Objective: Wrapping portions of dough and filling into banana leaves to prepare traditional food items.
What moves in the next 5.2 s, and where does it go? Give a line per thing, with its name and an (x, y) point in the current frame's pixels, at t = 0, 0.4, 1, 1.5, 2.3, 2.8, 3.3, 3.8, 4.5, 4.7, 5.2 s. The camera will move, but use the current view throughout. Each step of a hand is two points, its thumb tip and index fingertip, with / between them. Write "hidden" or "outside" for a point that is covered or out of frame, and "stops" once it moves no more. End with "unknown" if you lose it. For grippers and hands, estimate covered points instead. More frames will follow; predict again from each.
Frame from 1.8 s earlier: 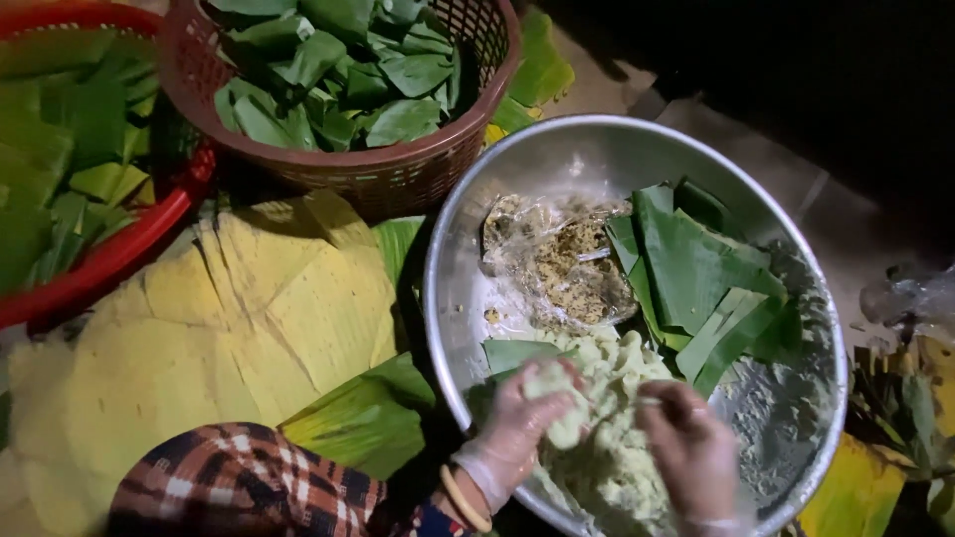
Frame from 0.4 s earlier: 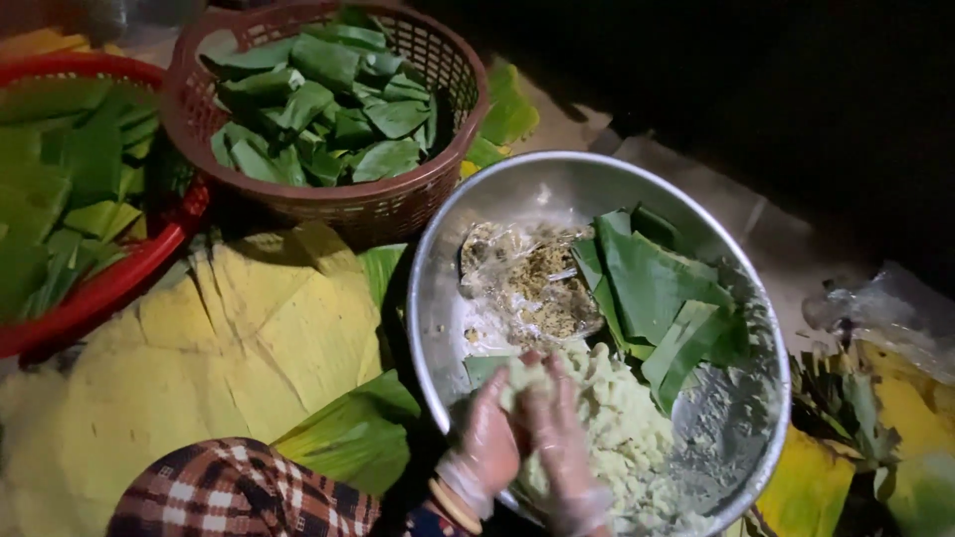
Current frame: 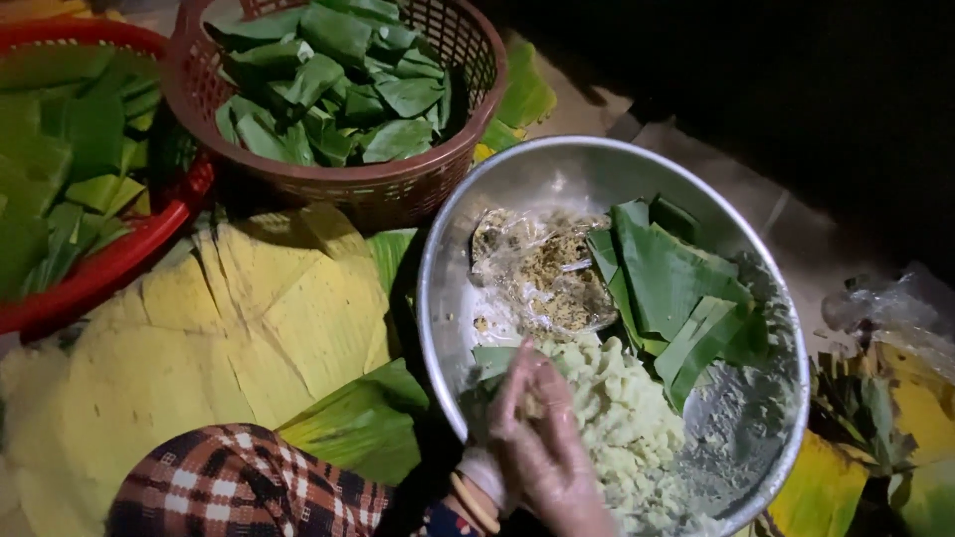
pale green dough portion: (528, 406) (543, 397) (553, 398) (602, 464) (588, 405) (542, 388) (556, 414) (549, 407) hidden hidden hidden
small banana leaf piece: (494, 362) (494, 362) (494, 362) (529, 372) (555, 397) (555, 371) (561, 406) (566, 398) (556, 389) (542, 418) (524, 409)
left hand: (518, 360)/(544, 349) (524, 363)/(545, 366) (526, 370)/(563, 364) (517, 404)/(511, 394) (541, 420)/(557, 382) (516, 363)/(531, 364) (542, 365)/(566, 388) (547, 374)/(561, 371) (553, 380)/(559, 360) (548, 387)/(551, 378) (508, 360)/(530, 399)
right hand: (533, 422)/(550, 363) (546, 418)/(546, 383) (588, 467)/(594, 425) (602, 453)/(601, 431) (589, 391)/(584, 352) (529, 447)/(542, 379) (563, 391)/(557, 381) (589, 447)/(591, 381) (550, 416)/(557, 388) (554, 426)/(543, 403) (520, 438)/(535, 389)

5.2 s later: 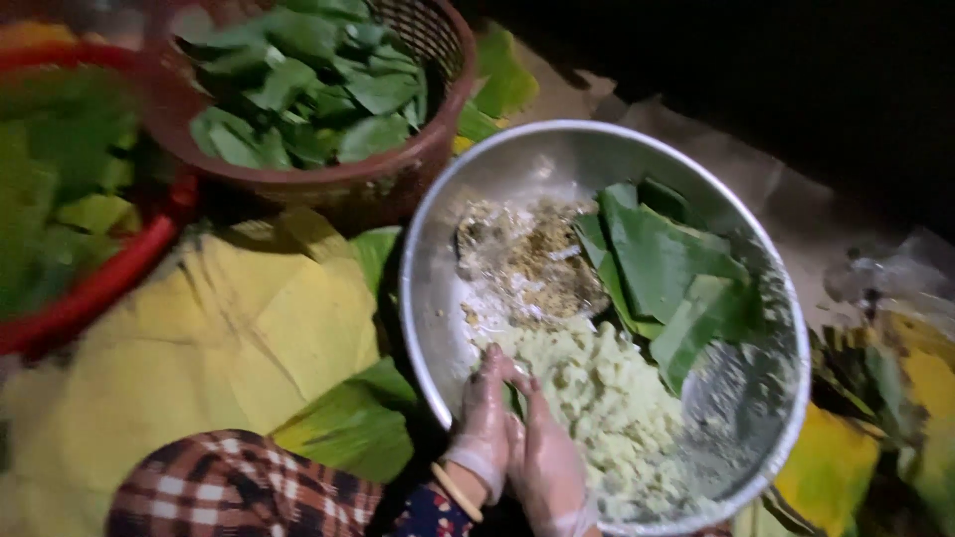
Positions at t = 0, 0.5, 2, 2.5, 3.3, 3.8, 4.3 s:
small banana leaf piece: (515, 400) (400, 114) (385, 64) stops
pale green dough portion: hidden hidden (529, 380) (508, 390) (507, 367) (507, 391) (514, 373)
left hand: (492, 352)/(516, 389) (314, 68)/(328, 97) (520, 355)/(542, 339) (509, 360)/(519, 354) (522, 368)/(506, 341) (488, 369)/(494, 365) (494, 351)/(515, 335)
right hand: (510, 429)/(523, 379) (565, 436)/(556, 414) (566, 484)/(573, 491) (497, 392)/(491, 386) (592, 395)/(587, 370) (531, 301)/(537, 300) (574, 308)/(576, 290)

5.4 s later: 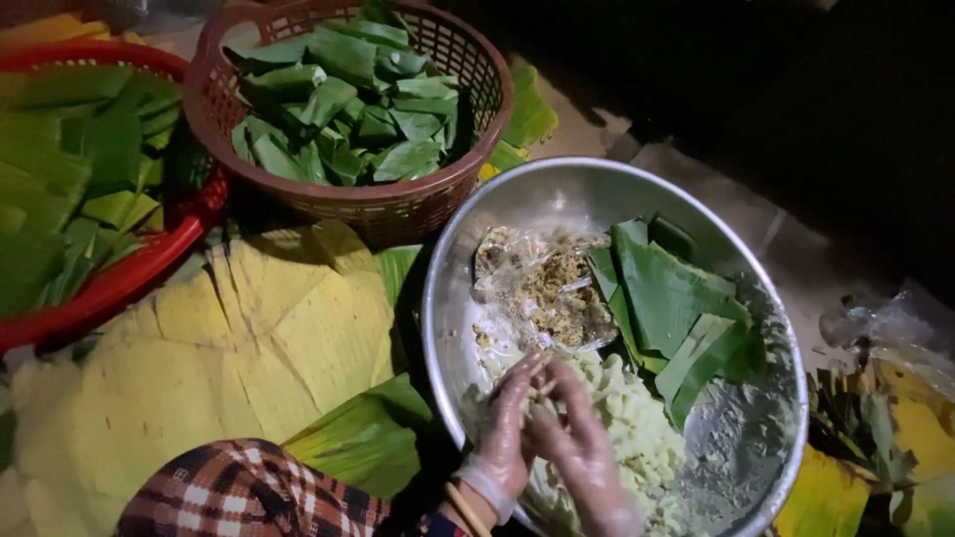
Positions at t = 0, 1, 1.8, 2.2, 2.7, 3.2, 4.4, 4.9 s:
pale green dough portion: (539, 397) (547, 423) (547, 502) (549, 501) (519, 464) (544, 484) hidden (547, 458)
broad banana leaf piece: (610, 294) (610, 294) (610, 294) (639, 340) (545, 352) (540, 341) (571, 406) (583, 469)
left hand: (527, 371)/(546, 359) (536, 383)/(558, 374) (609, 359)/(617, 349) (631, 330)/(634, 314) (495, 357)/(503, 325) (603, 378)/(586, 319) (521, 429)/(531, 411) (538, 421)/(576, 430)
right hand: (540, 416)/(550, 367) (574, 469)/(599, 407) (546, 501)/(539, 486) (539, 499)/(530, 491) (552, 495)/(534, 458) (555, 497)/(539, 460) (517, 468)/(542, 415) (589, 470)/(578, 440)

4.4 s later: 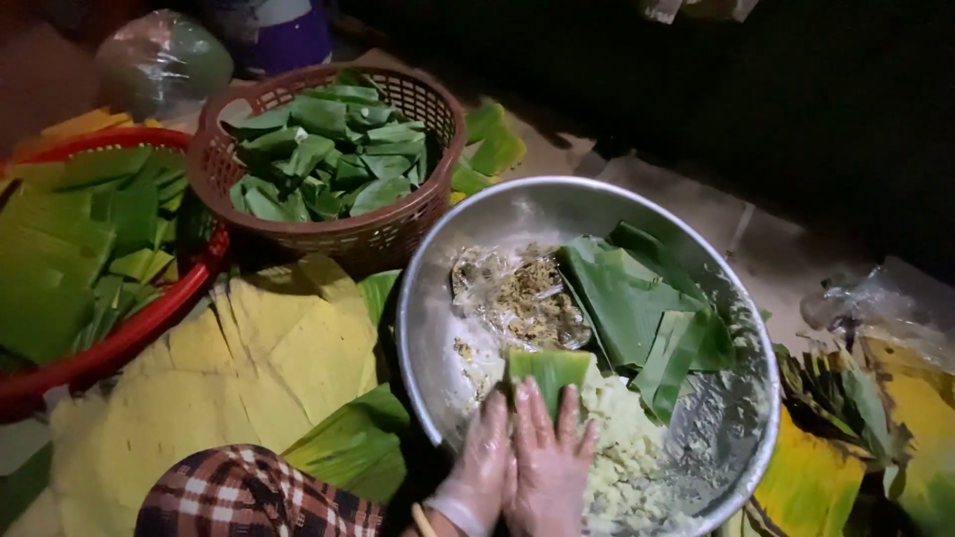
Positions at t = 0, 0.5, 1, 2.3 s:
pale green dough portion: hidden (508, 413) (486, 429) hidden
broad banana leaf piece: (548, 382) (546, 423) (518, 433) (494, 530)
curled banana leaf strip: hidden hidden (634, 384) (690, 418)
left hand: (504, 408)/(517, 395) (491, 378)/(536, 391) (462, 393)/(486, 410) (483, 452)/(494, 448)
right hand: (506, 444)/(517, 390) (555, 426)/(551, 408) (647, 392)/(659, 338) outside

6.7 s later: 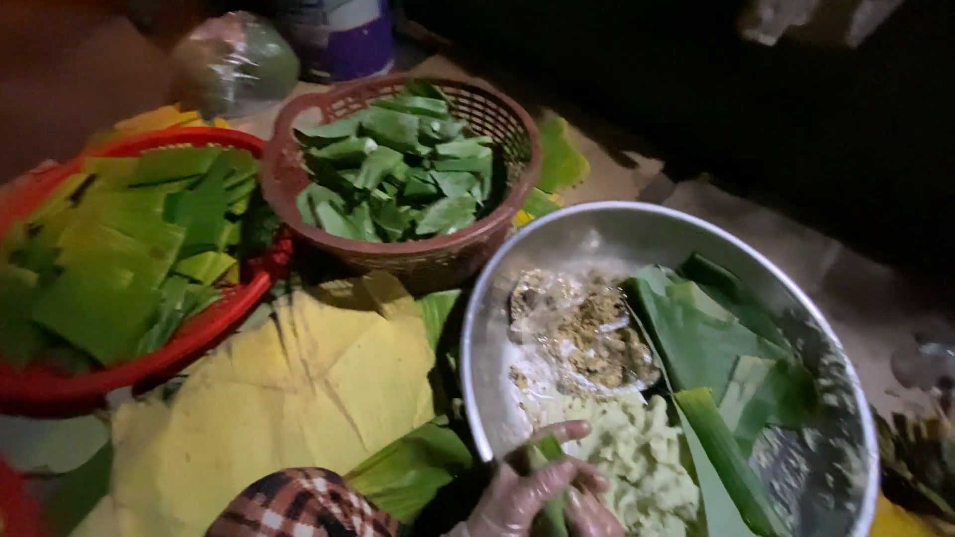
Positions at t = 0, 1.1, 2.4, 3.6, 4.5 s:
broad banana leaf piece: (549, 477) (483, 161) stops
curled banana leaf strip: (727, 459) (591, 377) (483, 305) stops
pale green dough portion: hidden hidden outside (567, 411) (570, 424)
left hand: (550, 456)/(562, 416) (597, 398)/(594, 407) (547, 384)/(552, 361) (547, 394)/(563, 370) (560, 402)/(579, 376)
right hand: (554, 511)/(571, 503) (605, 455)/(579, 458) outside/(613, 527) (586, 439)/(584, 382) (573, 456)/(573, 409)

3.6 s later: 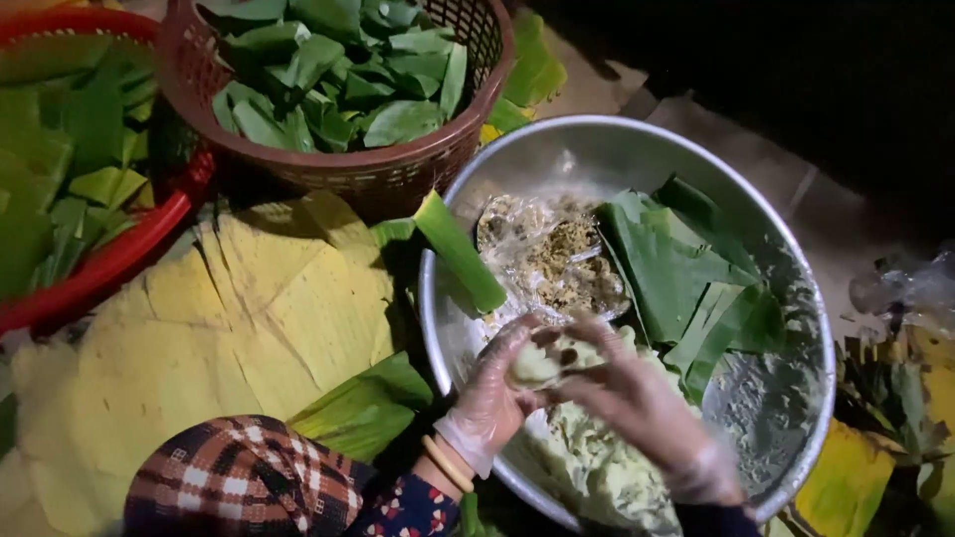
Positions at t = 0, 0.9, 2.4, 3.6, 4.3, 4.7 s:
pale green dough portion: (549, 361) (553, 374) (524, 356) (532, 352) (533, 347) (564, 432)
left hand: (530, 345)/(544, 318) (543, 353)/(562, 324) (510, 330)/(531, 312) (518, 337)/(534, 301) (529, 336)/(549, 329) (487, 257)/(472, 261)
right hand: (569, 389)/(568, 330) (555, 406)/(555, 359) (544, 377)/(529, 343) (525, 384)/(535, 315) (562, 426)/(584, 375) (556, 421)/(548, 412)

